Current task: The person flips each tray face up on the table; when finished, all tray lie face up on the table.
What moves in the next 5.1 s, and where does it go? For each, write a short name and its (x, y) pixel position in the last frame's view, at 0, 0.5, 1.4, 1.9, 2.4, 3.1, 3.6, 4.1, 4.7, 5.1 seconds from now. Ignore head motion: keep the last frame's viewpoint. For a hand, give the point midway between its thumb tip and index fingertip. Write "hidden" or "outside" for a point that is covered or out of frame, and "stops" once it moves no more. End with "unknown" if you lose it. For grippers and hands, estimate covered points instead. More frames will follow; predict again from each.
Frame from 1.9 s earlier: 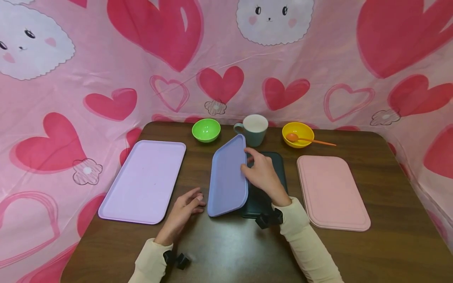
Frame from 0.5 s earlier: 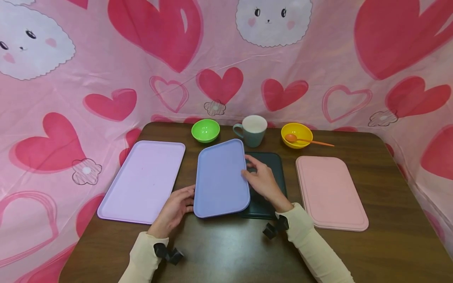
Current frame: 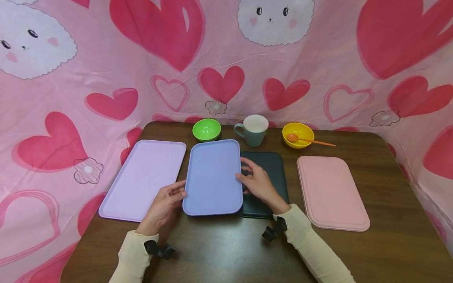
left hand: (185, 189) (179, 188) (179, 188) (179, 188) (180, 187) (183, 188) (183, 185) (182, 179) (219, 190) (238, 202)
right hand: (237, 167) (230, 172) (229, 178) (228, 178) (228, 181) (227, 184) (226, 178) (231, 173) (261, 161) (274, 156)

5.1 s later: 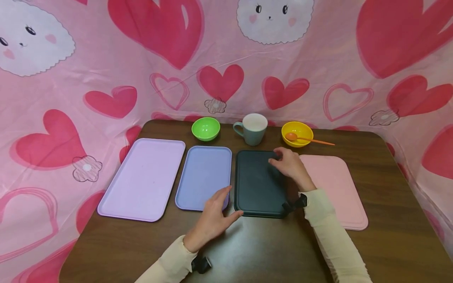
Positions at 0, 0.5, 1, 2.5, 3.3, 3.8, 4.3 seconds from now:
left hand: (237, 201) (246, 211) (247, 212) (248, 211) (250, 207) stops

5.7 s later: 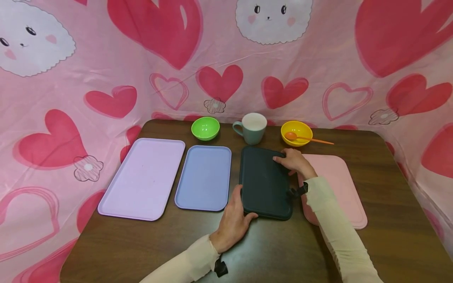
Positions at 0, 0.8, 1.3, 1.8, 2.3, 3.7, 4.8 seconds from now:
dark green plastic tray: (265, 182) (266, 180) (267, 180) (270, 180) (273, 180) (285, 179) (279, 180)
left hand: (250, 202) (252, 199) (256, 199) (264, 201) (273, 204) (281, 209) (262, 195)
right hand: (278, 155) (278, 155) (279, 154) (276, 146) (271, 146) (283, 153) (295, 156)

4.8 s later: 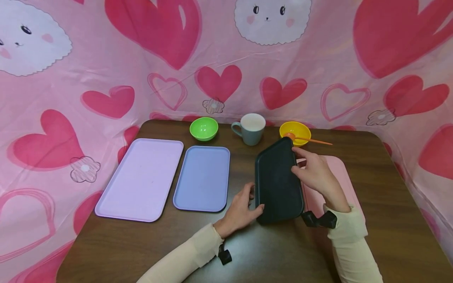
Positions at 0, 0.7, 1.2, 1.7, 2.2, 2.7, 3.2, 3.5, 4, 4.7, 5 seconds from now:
dark green plastic tray: (278, 181) (280, 182) (280, 183) (278, 183) (272, 181) (266, 183) stops
left hand: (261, 195) (255, 191) (251, 189) (247, 186) (242, 181) (239, 180) (240, 180) (242, 180) stops
right hand: (294, 157) (298, 158) (299, 160) (300, 162) (298, 166) (290, 171) stops

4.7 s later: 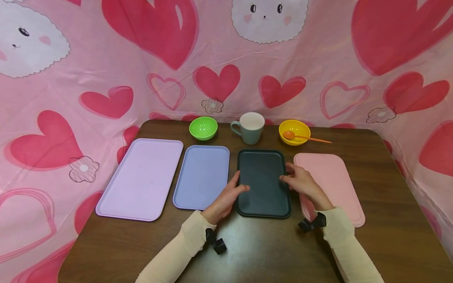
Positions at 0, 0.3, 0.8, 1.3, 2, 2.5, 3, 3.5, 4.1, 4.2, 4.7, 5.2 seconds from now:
left hand: (244, 180) (244, 179) (254, 180) (285, 195) (317, 204) (319, 209) (319, 211) (317, 212) (319, 211) (319, 210) (323, 206) (329, 204)
right hand: (284, 171) (287, 171) (305, 166) (330, 162) (344, 156) (340, 154) (336, 155) (336, 156) (339, 157) stops

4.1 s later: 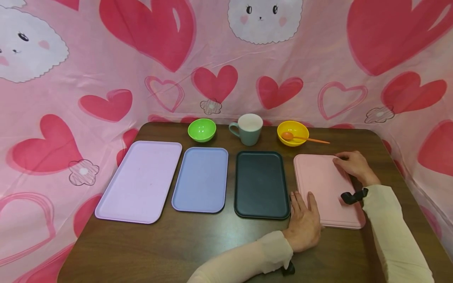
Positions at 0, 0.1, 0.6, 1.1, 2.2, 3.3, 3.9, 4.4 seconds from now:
pink plastic tray: (328, 190) (329, 190) (329, 188) (331, 185) (334, 182) (338, 177) stops
left hand: (319, 211) (319, 211) (322, 207) (329, 204) (346, 207) (358, 210) (360, 211) (363, 212)
right hand: (338, 157) (338, 157) (339, 156) (340, 156) (333, 159) (341, 145) (338, 156) (344, 157)

